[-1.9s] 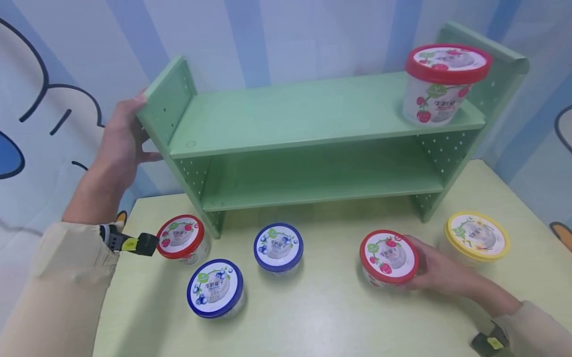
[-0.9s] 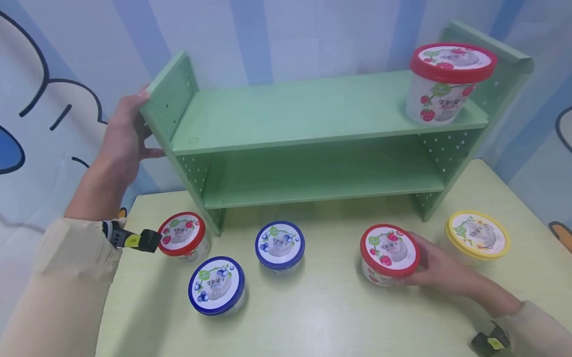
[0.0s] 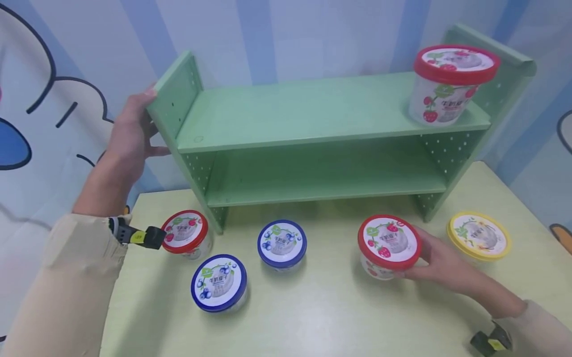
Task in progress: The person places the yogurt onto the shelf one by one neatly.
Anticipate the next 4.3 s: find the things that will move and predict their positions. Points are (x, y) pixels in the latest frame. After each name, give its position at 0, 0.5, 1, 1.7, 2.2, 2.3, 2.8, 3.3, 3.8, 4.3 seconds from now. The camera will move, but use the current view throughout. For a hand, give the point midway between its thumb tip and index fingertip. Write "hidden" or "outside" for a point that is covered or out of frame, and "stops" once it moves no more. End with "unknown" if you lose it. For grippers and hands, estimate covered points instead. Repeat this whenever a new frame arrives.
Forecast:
red-lidded strawberry yogurt cup: (389, 248) (394, 239) (399, 231) (410, 216) (406, 209) (405, 209) (404, 194) (405, 181) (403, 175) hidden
right hand: (385, 242) (388, 236) (393, 230) (402, 217) (399, 210) (399, 209) (397, 197) (400, 183) (397, 175) unknown

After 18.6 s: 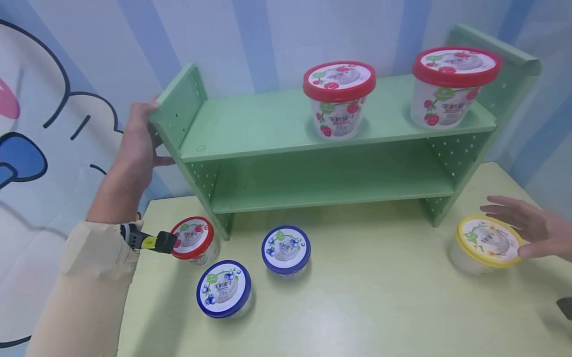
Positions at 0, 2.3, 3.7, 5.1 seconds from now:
yellow-lidded yogurt cup: (486, 245) hidden (465, 244) (454, 224)

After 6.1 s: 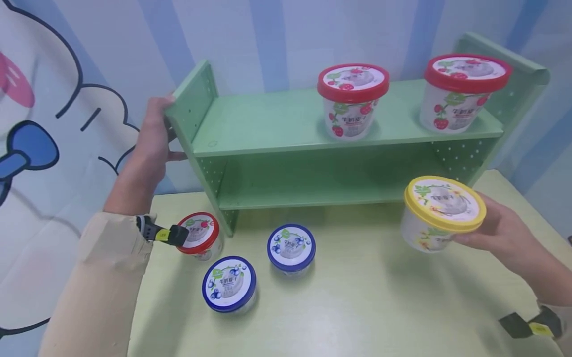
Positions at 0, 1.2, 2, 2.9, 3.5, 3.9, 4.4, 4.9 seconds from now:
yellow-lidded yogurt cup: (441, 213) (402, 205) (386, 192) (360, 190) (345, 183) (330, 178) (314, 171) (303, 162)
right hand: (436, 212) (400, 206) (386, 195) (360, 191) (346, 183) (333, 179) (318, 170) (308, 161)

